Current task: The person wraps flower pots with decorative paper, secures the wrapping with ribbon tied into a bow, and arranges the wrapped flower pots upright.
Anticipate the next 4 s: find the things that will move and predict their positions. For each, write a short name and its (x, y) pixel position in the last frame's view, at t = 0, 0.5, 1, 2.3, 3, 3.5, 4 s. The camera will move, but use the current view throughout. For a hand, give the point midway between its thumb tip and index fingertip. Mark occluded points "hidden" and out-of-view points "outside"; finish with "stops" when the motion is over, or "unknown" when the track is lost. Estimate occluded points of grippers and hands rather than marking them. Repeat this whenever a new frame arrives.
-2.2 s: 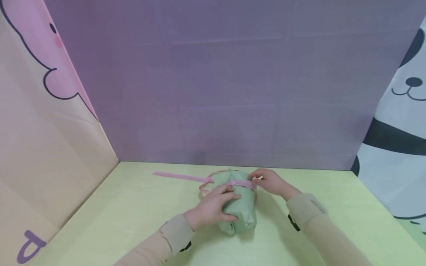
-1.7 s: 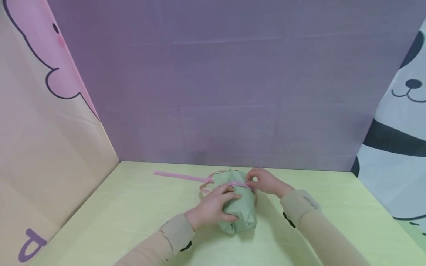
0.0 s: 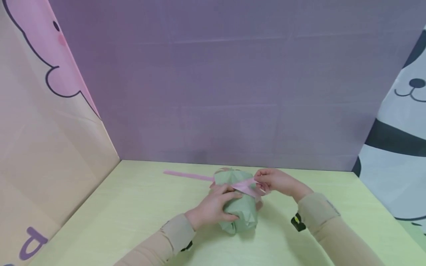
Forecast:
left hand: (241, 207) (242, 207) (241, 207) (239, 206) (239, 206) (222, 188) (214, 189)
right hand: (255, 184) (250, 199) (251, 189) (257, 180) (258, 179) (258, 186) (262, 183)

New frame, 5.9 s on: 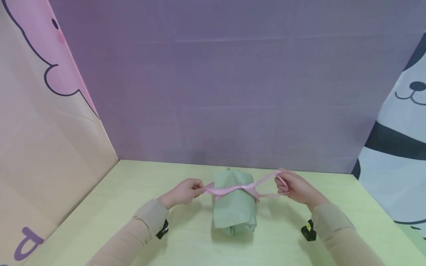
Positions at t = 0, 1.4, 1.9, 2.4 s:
left hand: (205, 192) (200, 184) (215, 178) (220, 198)
right hand: (278, 177) (299, 183) (256, 197) (252, 199)

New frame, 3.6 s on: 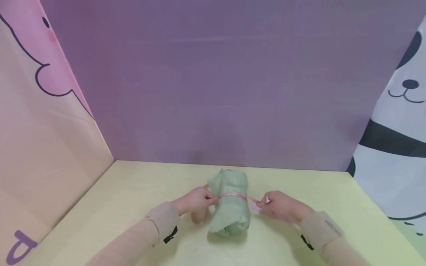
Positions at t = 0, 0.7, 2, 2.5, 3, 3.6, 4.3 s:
left hand: (215, 204) (223, 194) (225, 197) (217, 195) (226, 180) (230, 177) (232, 183)
right hand: (259, 208) (247, 194) (256, 200) (254, 199) (254, 199) (253, 200) (260, 197)

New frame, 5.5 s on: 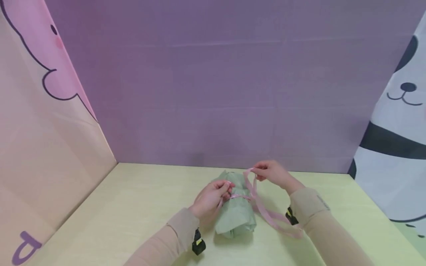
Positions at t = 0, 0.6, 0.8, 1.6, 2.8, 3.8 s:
right hand: (252, 171) (234, 167) (246, 167) (266, 195) (232, 155) (247, 175)

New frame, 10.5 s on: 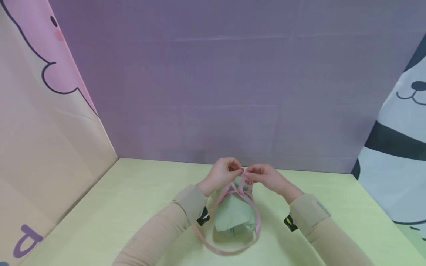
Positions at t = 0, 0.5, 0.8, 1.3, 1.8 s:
right hand: (245, 176) (246, 173) (245, 172) (246, 173) (244, 192)

